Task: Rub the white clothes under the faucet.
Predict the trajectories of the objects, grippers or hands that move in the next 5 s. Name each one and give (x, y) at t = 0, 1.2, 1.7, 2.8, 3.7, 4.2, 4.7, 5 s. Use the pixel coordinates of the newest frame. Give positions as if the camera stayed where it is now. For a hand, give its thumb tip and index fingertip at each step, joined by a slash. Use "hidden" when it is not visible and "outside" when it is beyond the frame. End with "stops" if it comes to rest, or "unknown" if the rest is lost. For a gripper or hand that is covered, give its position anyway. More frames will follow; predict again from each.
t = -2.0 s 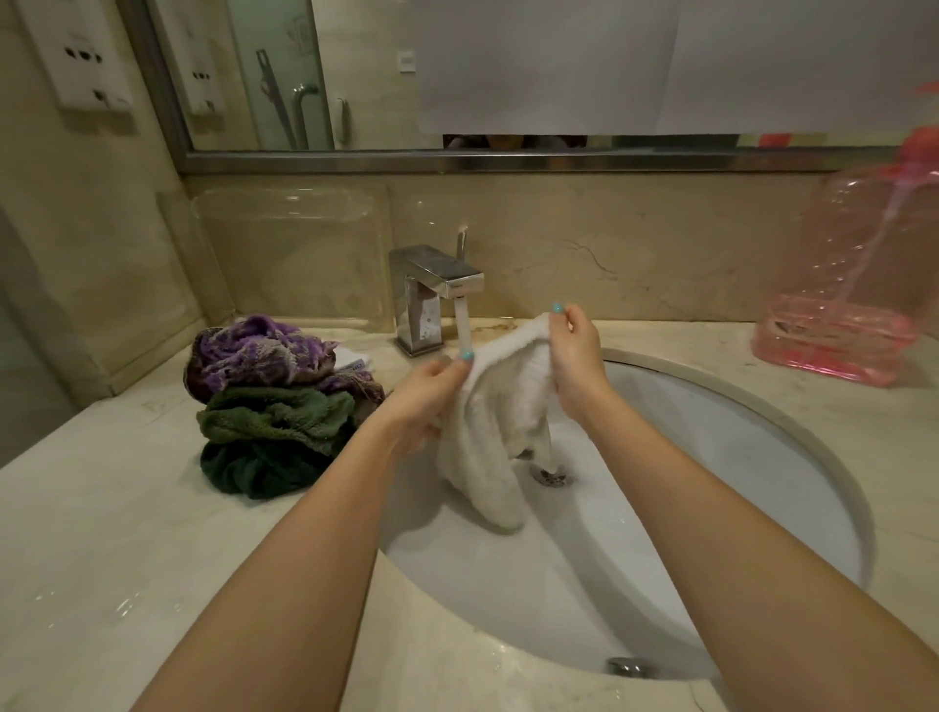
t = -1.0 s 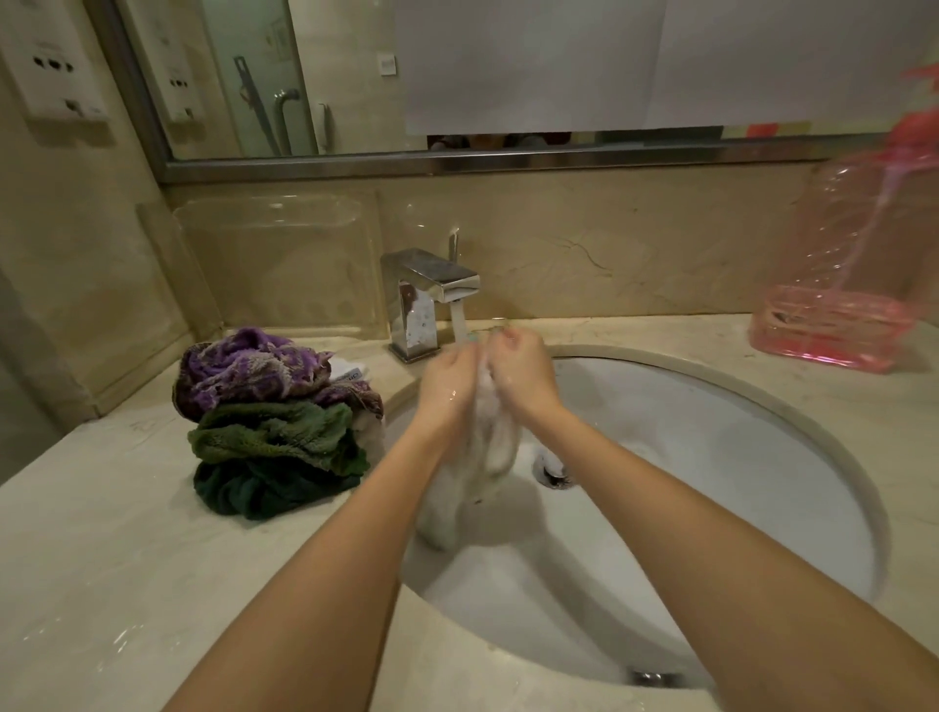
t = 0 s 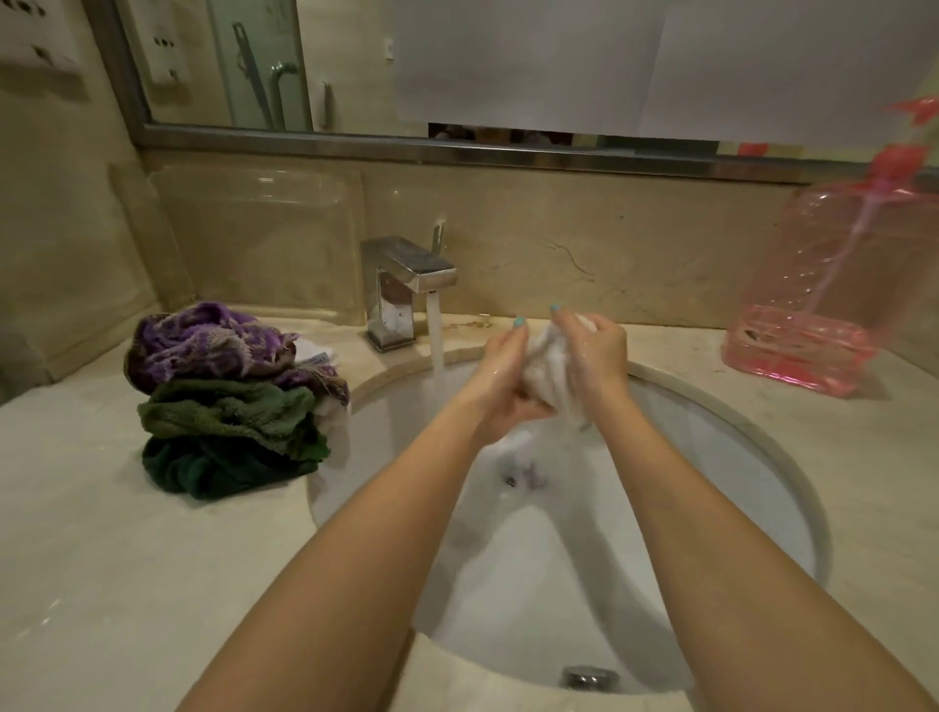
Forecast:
white cloth: (550, 367) (439, 378) (431, 379) (456, 374) (465, 392) (495, 358) (509, 425) (478, 364)
left hand: (530, 326)/(535, 339) (413, 324)/(429, 339) (391, 319)/(393, 329) (390, 331)/(406, 338) (410, 321)/(435, 332) (446, 322)/(446, 337) (482, 395)/(475, 413) (438, 344)/(436, 350)
right hand: (549, 308)/(566, 333) (460, 332)/(457, 339) (442, 335)/(447, 341) (487, 306)/(498, 337) (490, 330)/(490, 364) (556, 288)/(541, 315) (602, 290)/(586, 308) (583, 307)/(571, 333)

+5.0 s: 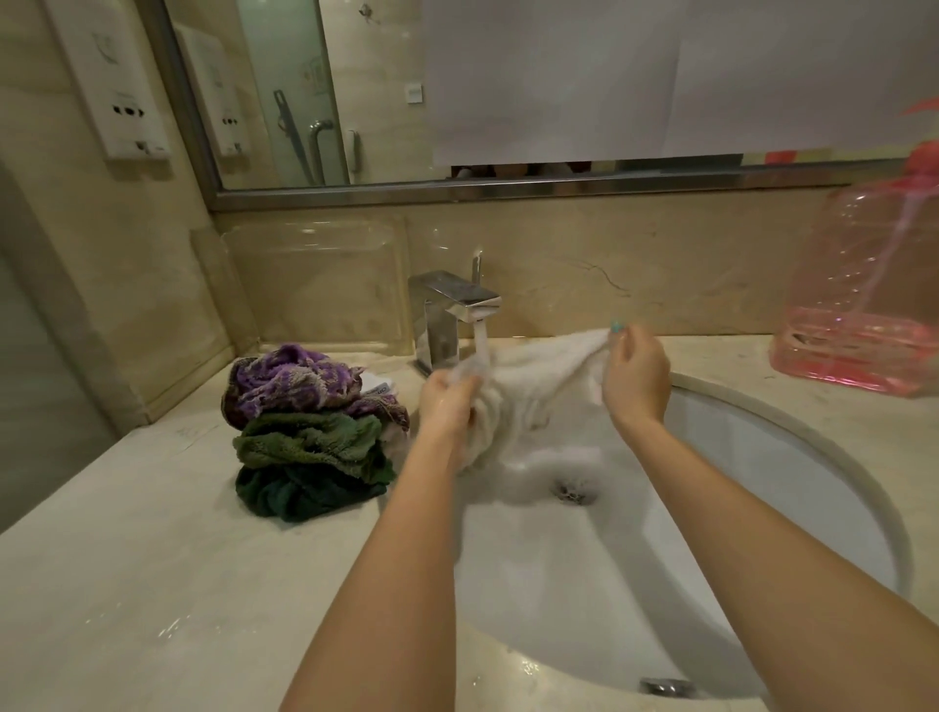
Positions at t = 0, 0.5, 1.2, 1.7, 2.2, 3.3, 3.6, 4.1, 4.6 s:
white cloth: (525, 385) (534, 443) (530, 437) (538, 431) (563, 423) (524, 449) (506, 464) (521, 436) (535, 445)
left hand: (486, 368)/(485, 374) (532, 369)/(530, 365) (491, 361)/(489, 362) (510, 360)/(526, 378) (478, 367)/(499, 379) (493, 344)/(512, 371) (463, 347)/(484, 363) (474, 350)/(498, 359) (497, 364)/(519, 380)
right hand: (624, 323)/(614, 349) (551, 330)/(526, 348) (548, 357)/(540, 362) (537, 351)/(549, 364) (607, 336)/(609, 358) (535, 339)/(528, 371) (502, 351)/(508, 379) (528, 337)/(526, 367) (509, 350)/(524, 381)

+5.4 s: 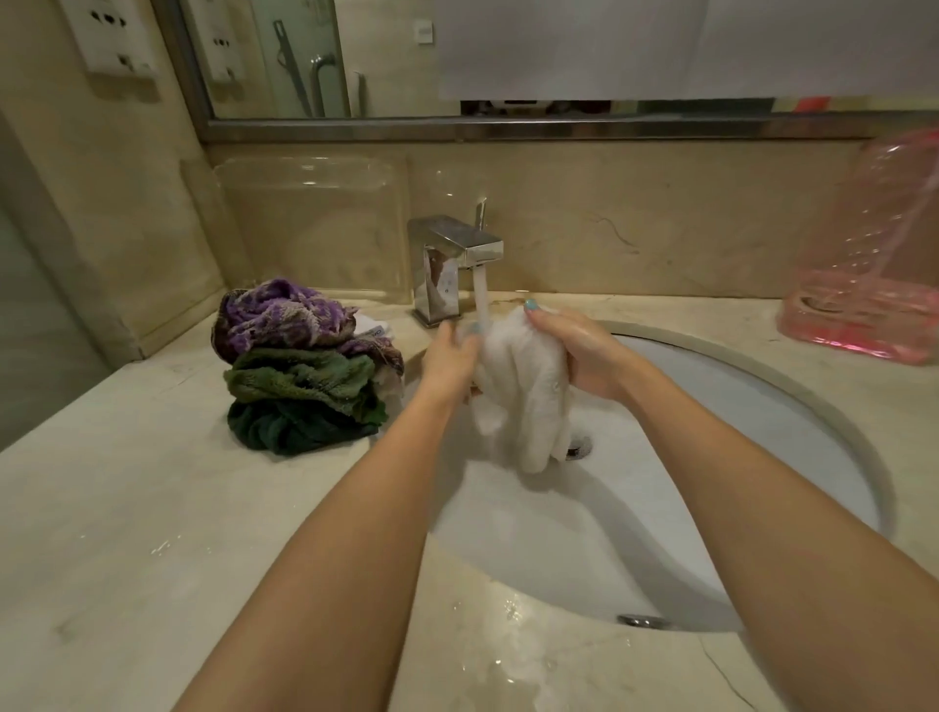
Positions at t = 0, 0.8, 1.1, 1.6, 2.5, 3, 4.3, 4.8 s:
white cloth: (525, 385) (524, 434) (498, 426) (514, 423) (504, 388) (530, 390) (492, 403) (486, 398)
left hand: (479, 327)/(461, 320) (522, 310)/(532, 345) (473, 316)/(488, 336) (506, 311)/(528, 332) (441, 301)/(454, 315) (516, 312)/(526, 347) (454, 304)/(479, 322) (448, 289)/(466, 300)
right hand: (522, 310)/(512, 329) (514, 322)/(510, 348) (494, 310)/(503, 333) (526, 304)/(522, 340) (531, 345)/(526, 356) (541, 309)/(528, 314) (487, 320)/(475, 334) (495, 364)/(495, 379)

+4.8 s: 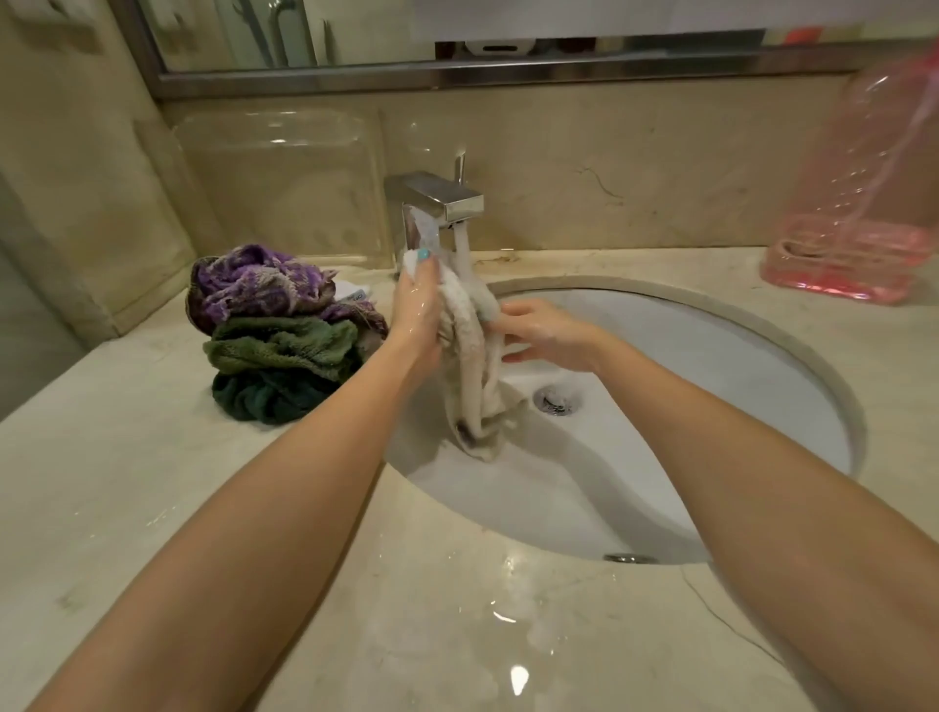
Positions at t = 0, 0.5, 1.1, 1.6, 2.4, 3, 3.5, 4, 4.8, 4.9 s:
white cloth: (472, 360) (533, 340) (500, 389) (502, 388) (506, 371) (482, 376) (519, 331) (490, 359) (497, 383) (504, 388)
left hand: (428, 251)/(447, 261) (499, 292)/(508, 305) (489, 263)/(508, 305) (478, 271)/(496, 300) (481, 258)/(492, 286) (457, 264)/(448, 257) (500, 311)/(499, 315) (436, 258)/(428, 260) (498, 268)/(505, 303) (494, 261)/(501, 297)
right hand: (480, 325)/(480, 340) (590, 242)/(567, 252) (525, 266)/(511, 294) (507, 277)/(500, 298) (550, 299)/(535, 297) (501, 353)/(502, 350) (530, 256)/(524, 268) (512, 268)/(517, 282) (530, 276)/(517, 298) (527, 276)/(513, 299)

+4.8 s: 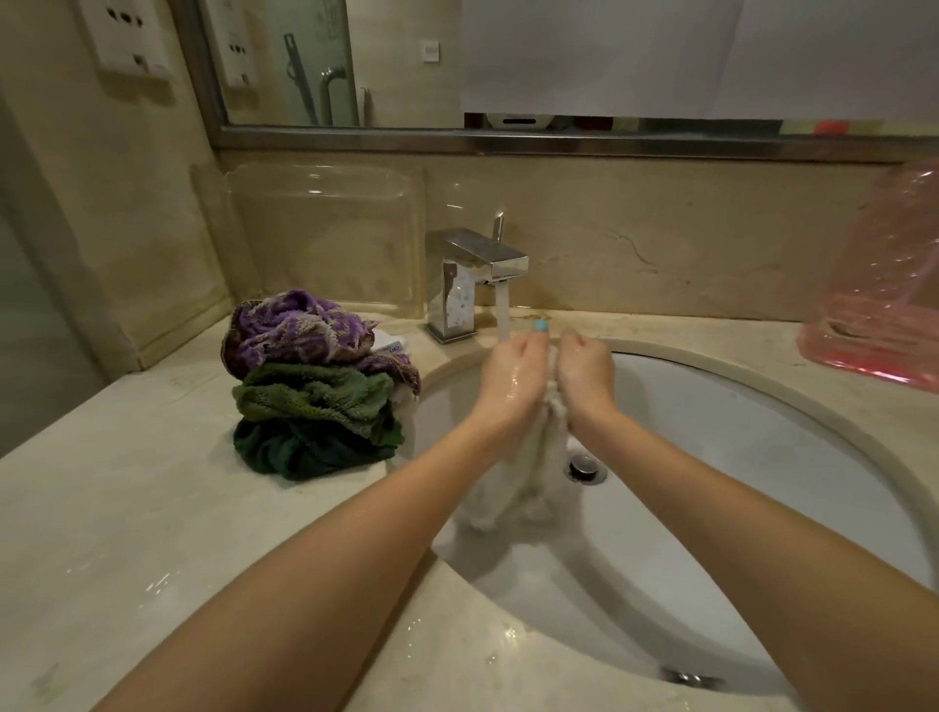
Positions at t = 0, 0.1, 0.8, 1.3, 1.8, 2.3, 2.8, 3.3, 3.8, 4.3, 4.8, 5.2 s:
white cloth: (531, 448) (538, 453) (513, 468) (536, 430) (521, 401) (533, 432) (528, 422) (537, 429) (510, 415) (524, 446) (519, 433) (518, 414)
left hand: (540, 328)/(547, 365) (535, 321)/(542, 358) (497, 332)/(515, 360) (562, 359)/(557, 371) (466, 312)/(483, 326) (513, 333)/(531, 359) (533, 321)/(532, 358) (539, 348)/(539, 376) (484, 315)/(490, 322) (521, 327)/(537, 354) (521, 325)/(543, 354) (483, 300)/(501, 312)
right hand: (568, 337)/(556, 359) (566, 337)/(552, 360) (522, 331)/(504, 359) (526, 337)/(515, 351) (549, 352)/(535, 366) (534, 309)/(518, 345) (555, 315)/(537, 354) (543, 301)/(576, 341) (512, 354)/(501, 383) (532, 316)/(514, 338) (547, 327)/(543, 360) (540, 357)/(507, 400)

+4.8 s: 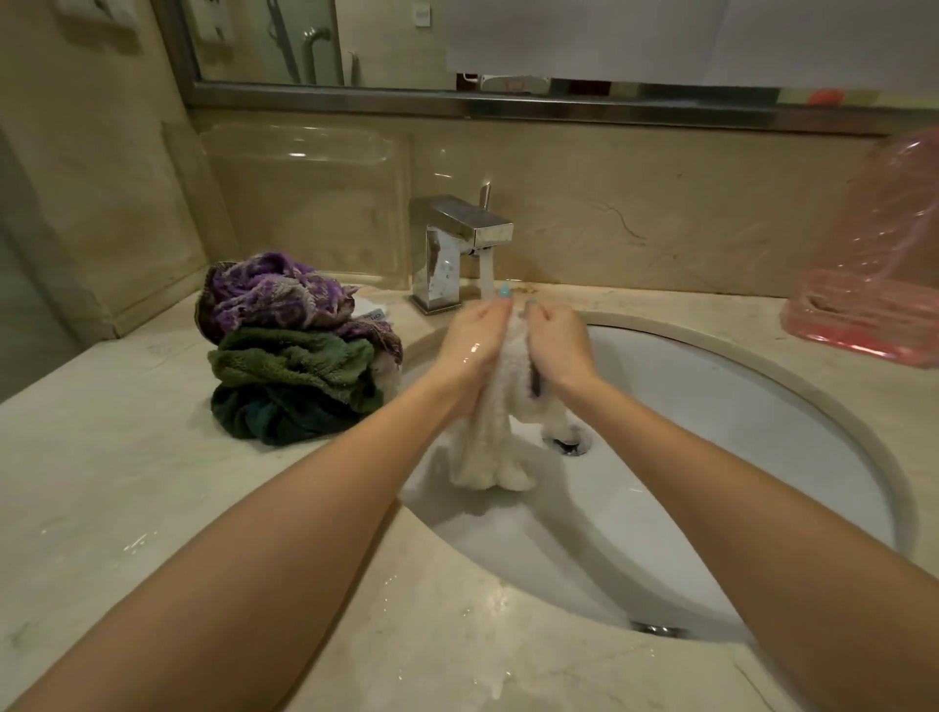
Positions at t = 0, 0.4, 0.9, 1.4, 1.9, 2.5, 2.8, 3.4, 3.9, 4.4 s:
white cloth: (502, 404) (502, 385) (511, 409) (513, 340) (509, 341) (529, 303) (534, 305) (517, 324) (499, 322) (524, 368)
left hand: (506, 295)/(528, 324) (467, 270)/(485, 281) (531, 289)/(512, 301) (472, 277)/(473, 278) (488, 282)/(469, 300) (511, 265)/(516, 295) (526, 270)/(484, 292) (505, 273)/(498, 288) (501, 290)/(511, 303) (531, 369)/(523, 372)
right hand: (532, 298)/(527, 330) (525, 328)/(491, 371) (521, 275)/(496, 303) (533, 315)/(490, 367) (511, 270)/(472, 306) (534, 282)/(509, 306) (532, 281)/(531, 282) (511, 276)/(489, 300) (509, 291)/(500, 325) (557, 284)/(559, 295)

